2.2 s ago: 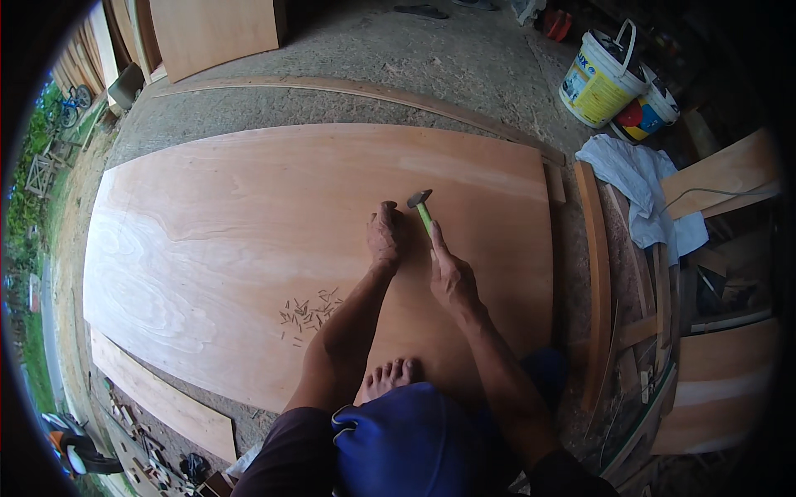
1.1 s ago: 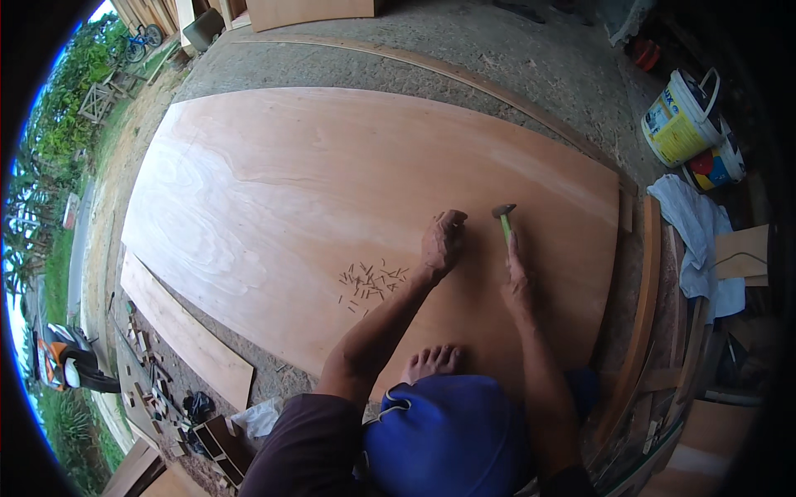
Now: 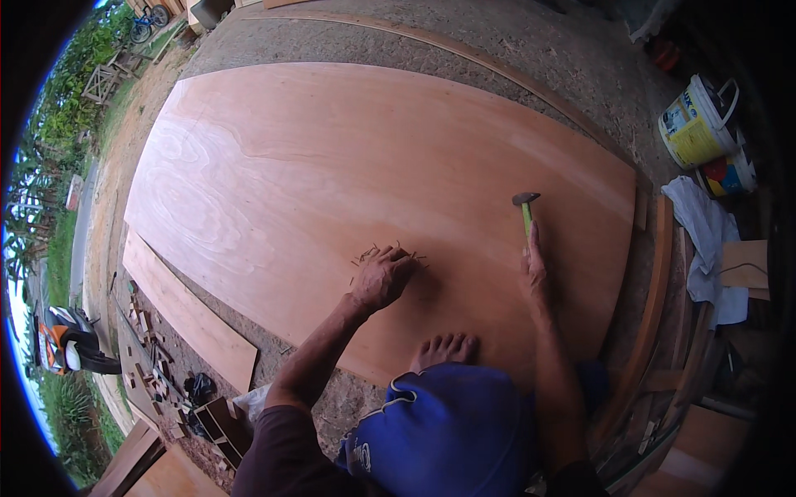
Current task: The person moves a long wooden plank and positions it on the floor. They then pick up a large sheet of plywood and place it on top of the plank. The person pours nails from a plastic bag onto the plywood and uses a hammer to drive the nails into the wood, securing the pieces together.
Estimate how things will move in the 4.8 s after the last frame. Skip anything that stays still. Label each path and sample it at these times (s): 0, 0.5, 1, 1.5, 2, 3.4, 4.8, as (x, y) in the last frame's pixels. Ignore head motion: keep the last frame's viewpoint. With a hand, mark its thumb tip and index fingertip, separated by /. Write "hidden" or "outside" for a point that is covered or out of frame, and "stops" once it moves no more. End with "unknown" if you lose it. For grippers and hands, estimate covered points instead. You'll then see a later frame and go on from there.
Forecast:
hammer with green handle: (527, 216) (528, 216) (472, 192) (433, 174) (442, 171) (433, 170) (509, 221)
pile of small nails: (387, 260) (387, 260) (387, 260) (387, 260) (387, 260) (387, 260) (353, 237)
left hand: (411, 271)/(414, 266) (412, 278)/(419, 272) (393, 184)/(390, 177) (413, 169)/(407, 162) (416, 169)/(408, 158) (407, 165)/(398, 153) (368, 241)/(371, 213)
right hand: (524, 249)/(536, 222) (524, 249)/(536, 222) (478, 234)/(484, 199) (451, 213)/(449, 178) (455, 209)/(456, 174) (450, 207)/(447, 176) (511, 255)/(520, 227)

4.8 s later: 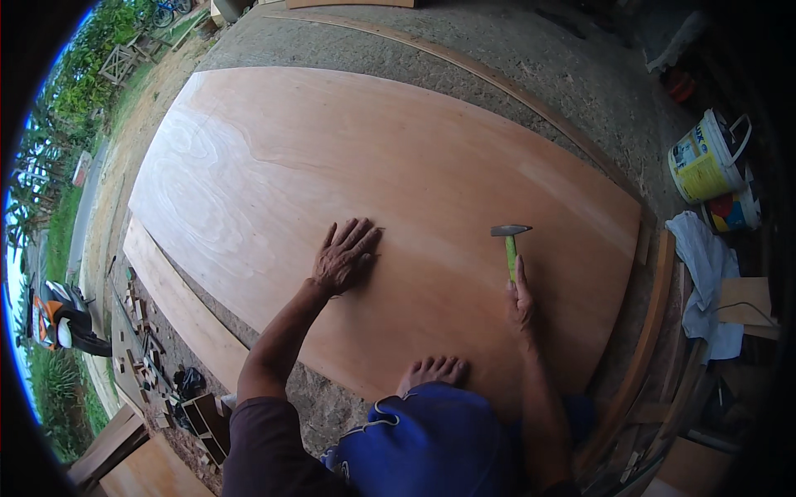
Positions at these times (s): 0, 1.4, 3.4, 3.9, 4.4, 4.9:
hammer with green handle: (511, 248) (531, 242) (468, 249) (350, 164) stops
pile of small nails: (354, 252) (311, 236) stops
left hand: (369, 256)/(375, 228) (321, 311)/(329, 298) (310, 153)/(314, 150) (330, 149)/(332, 141) (329, 148)/(331, 140) (346, 154)/(345, 143)
right hand: (510, 282)/(521, 255) (523, 273)/(537, 252) (449, 264)/(458, 260) (352, 207)/(360, 176) (353, 207)/(362, 171) (349, 202)/(364, 171)

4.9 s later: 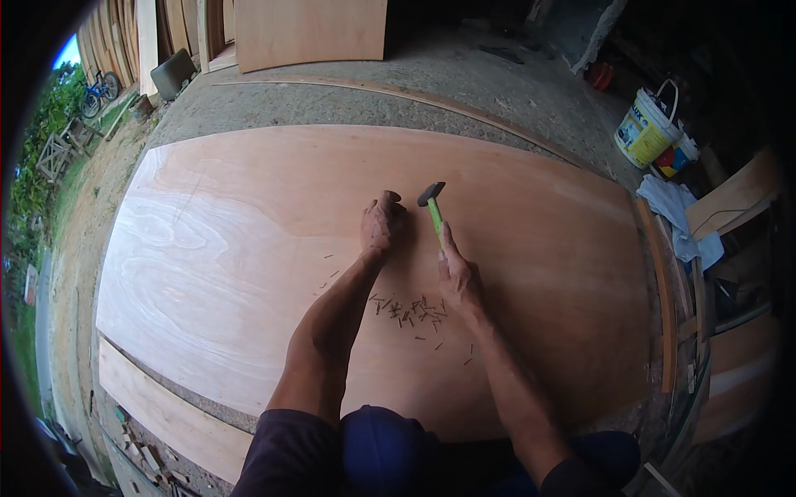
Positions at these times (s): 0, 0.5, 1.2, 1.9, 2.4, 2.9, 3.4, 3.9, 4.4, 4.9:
hammer with green handle: (435, 214) (423, 207) (452, 197) (420, 212) (422, 212) (421, 214) (328, 199) (359, 209) (358, 206) (338, 208)
left hand: (401, 213)/(397, 201) (399, 213)/(396, 202) (393, 209)/(387, 188) (393, 212)/(394, 191) (317, 232)/(321, 226) (325, 252)/(329, 244) (288, 219)/(285, 217) (345, 231)/(342, 232) (346, 235)/(342, 234) (317, 211)/(314, 209)
right hand: (441, 259)/(449, 223) (437, 250)/(439, 216) (437, 244)/(453, 206) (436, 251)/(436, 216) (435, 256)/(433, 222) (433, 262)/(436, 227) (353, 242)/(347, 206) (354, 242)/(353, 240) (356, 242)/(357, 243) (355, 247)/(353, 210)

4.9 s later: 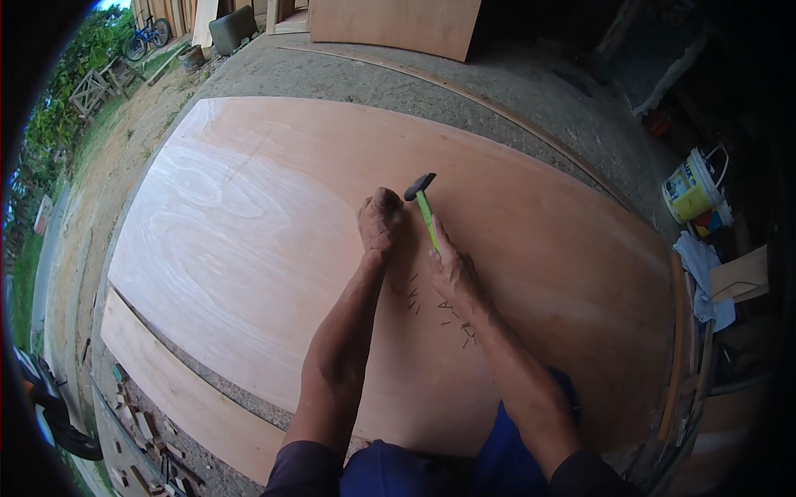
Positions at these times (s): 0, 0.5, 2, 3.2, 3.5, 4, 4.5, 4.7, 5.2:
hammer with green handle: (425, 209) (427, 199) (420, 202) (431, 206) (430, 208) (404, 201) (344, 171) (346, 179) (352, 176)
left hand: (396, 205)/(394, 203) (402, 199)/(398, 193) (386, 205)/(385, 184) (402, 271)/(402, 264) (419, 280)/(415, 278) (323, 203)/(322, 199) (316, 182)/(313, 176) (321, 181)/(317, 176) (329, 180)/(324, 168)
right hand: (435, 253)/(441, 214) (441, 249)/(443, 216) (435, 249)/(438, 217) (440, 244)/(444, 211) (438, 248)/(445, 213) (421, 241)/(419, 206) (363, 209)/(361, 180) (368, 212)/(364, 184) (369, 208)/(366, 176)

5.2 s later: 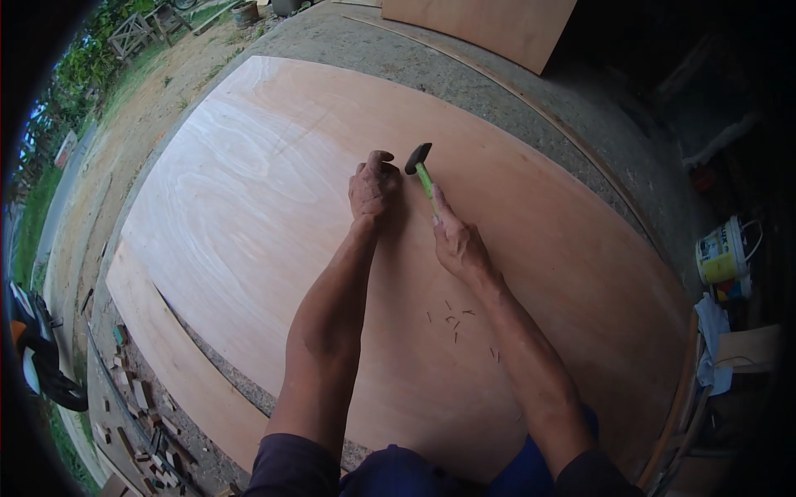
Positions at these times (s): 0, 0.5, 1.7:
hammer with green handle: (425, 178) (415, 171) (409, 172)
left hand: (393, 173)/(389, 159) (396, 174)/(391, 161) (370, 168)/(368, 150)
right hand: (438, 218)/(441, 181) (429, 211)/(432, 173) (426, 211)/(424, 173)

